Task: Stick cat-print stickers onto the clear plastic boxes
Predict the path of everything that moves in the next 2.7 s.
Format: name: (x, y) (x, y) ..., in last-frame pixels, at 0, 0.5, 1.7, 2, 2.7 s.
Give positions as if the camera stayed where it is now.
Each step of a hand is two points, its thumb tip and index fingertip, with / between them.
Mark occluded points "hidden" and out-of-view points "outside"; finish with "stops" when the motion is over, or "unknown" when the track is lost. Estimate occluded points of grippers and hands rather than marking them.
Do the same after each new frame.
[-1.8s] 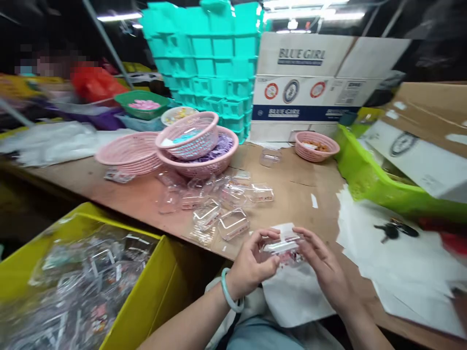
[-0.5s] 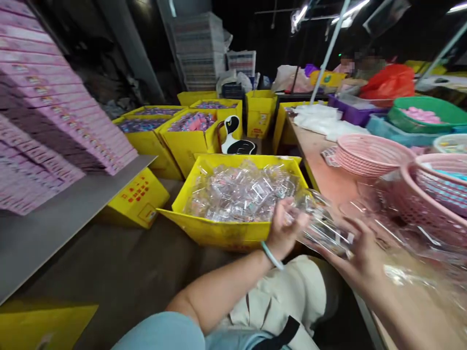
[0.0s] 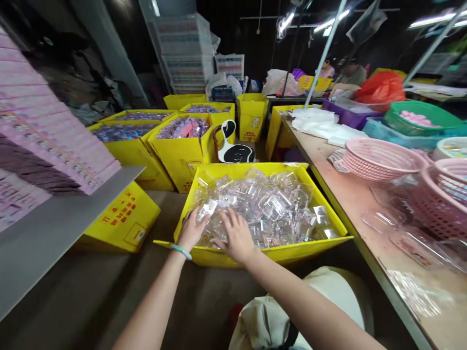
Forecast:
bunch of clear plastic boxes: outside outside outside outside (285, 179)
right hand: (214, 242)/(219, 214) (413, 290)/(436, 264) outside outside (296, 184)/(299, 186)

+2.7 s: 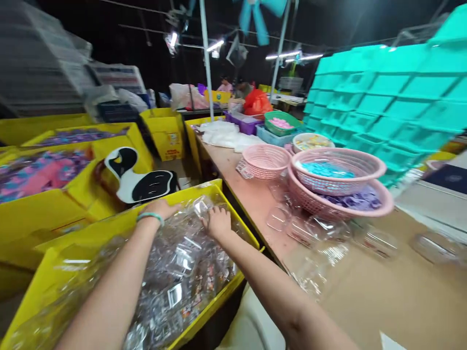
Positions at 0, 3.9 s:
right hand: (202, 218)/(208, 215) (374, 249)/(376, 234)

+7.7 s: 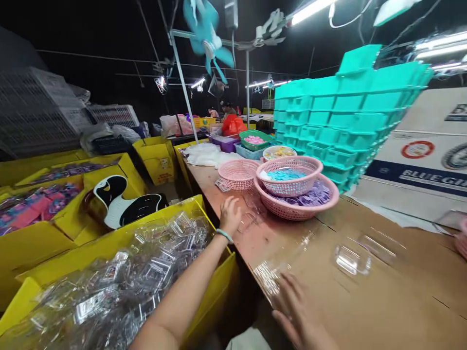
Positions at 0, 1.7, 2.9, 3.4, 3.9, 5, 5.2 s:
cat-print sticker sheet: (223, 185) (213, 172) (220, 184) (220, 187) (218, 186) outside outside
left hand: (240, 209)/(241, 201) (212, 166)/(211, 166) (220, 181)/(220, 180) (216, 186)/(216, 182) (215, 198)/(212, 189) outside/(376, 349) outside

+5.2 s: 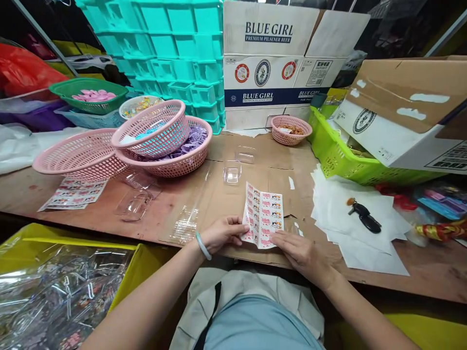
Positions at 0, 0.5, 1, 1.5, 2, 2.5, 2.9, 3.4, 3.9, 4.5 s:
cat-print sticker sheet: (263, 216) (260, 204) (258, 204) (257, 205) (257, 204) (317, 198) (314, 206) (326, 209) (373, 177) (261, 214)
stack of cat-print sticker sheets: hidden hidden hidden hidden hidden (197, 204) (196, 205) (196, 209) (253, 227) (238, 239)
left hand: (251, 225)/(249, 228) (254, 224)/(253, 230) (253, 231)/(250, 236) (248, 226)/(250, 233) (264, 233)/(261, 240) (213, 222)/(223, 198) (208, 185)/(201, 184) (201, 206)/(204, 196) (255, 213)/(252, 210) (246, 233)/(243, 241)
right hand: (285, 245)/(271, 240) (260, 237)/(251, 227) (255, 237)/(247, 227) (256, 238)/(246, 228) (266, 239)/(257, 226) (352, 202)/(359, 195) (345, 211)/(352, 202) (362, 218)/(369, 210) (391, 194)/(404, 176) (255, 238)/(242, 225)

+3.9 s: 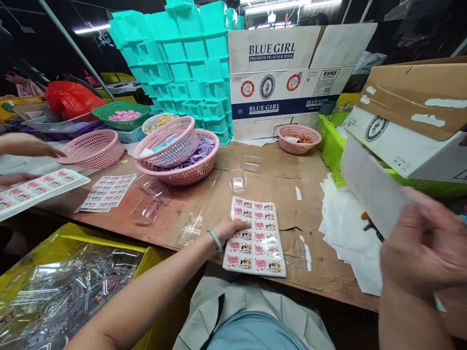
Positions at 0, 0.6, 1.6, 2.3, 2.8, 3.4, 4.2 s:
cat-print sticker sheet: (376, 190) (260, 225) (262, 223) (253, 236) stops
stack of cat-print sticker sheets: (255, 237) (234, 247) stops
clear plastic box: (237, 181) (237, 181) (237, 181) (237, 181) (237, 181) (225, 166) (256, 220)
left hand: (254, 223)/(253, 220) (242, 243)/(240, 251) (261, 249)/(254, 255) (243, 216)/(248, 222) (217, 198)/(221, 202) (217, 201)/(221, 198) (241, 226)/(243, 212)
right hand: (397, 209)/(410, 189) (253, 249)/(240, 234) (269, 244)/(266, 244) (255, 228)/(261, 206) (233, 183)/(222, 201) (229, 168)/(221, 160) (262, 210)/(271, 212)

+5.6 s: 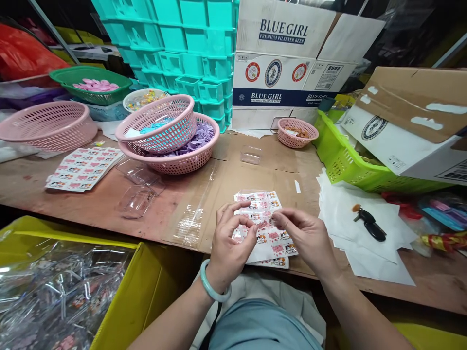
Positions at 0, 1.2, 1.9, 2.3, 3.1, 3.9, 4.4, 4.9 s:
clear plastic box: (260, 227) (251, 218) (253, 221) (253, 218) (252, 218) (252, 218) (255, 223) (177, 259)
left hand: (255, 226)/(256, 232) (236, 197)/(243, 201) (243, 214)/(246, 202) (242, 215)/(245, 204) (242, 217)/(244, 204) (248, 219)/(247, 206) (249, 215)/(248, 205) (150, 292)/(145, 262)
right hand: (280, 215)/(278, 211) (268, 222)/(260, 224) (258, 214)/(260, 221) (254, 212)/(263, 217) (248, 216)/(259, 220) (254, 215)/(259, 223) (275, 207)/(283, 193) (176, 275)/(173, 244)

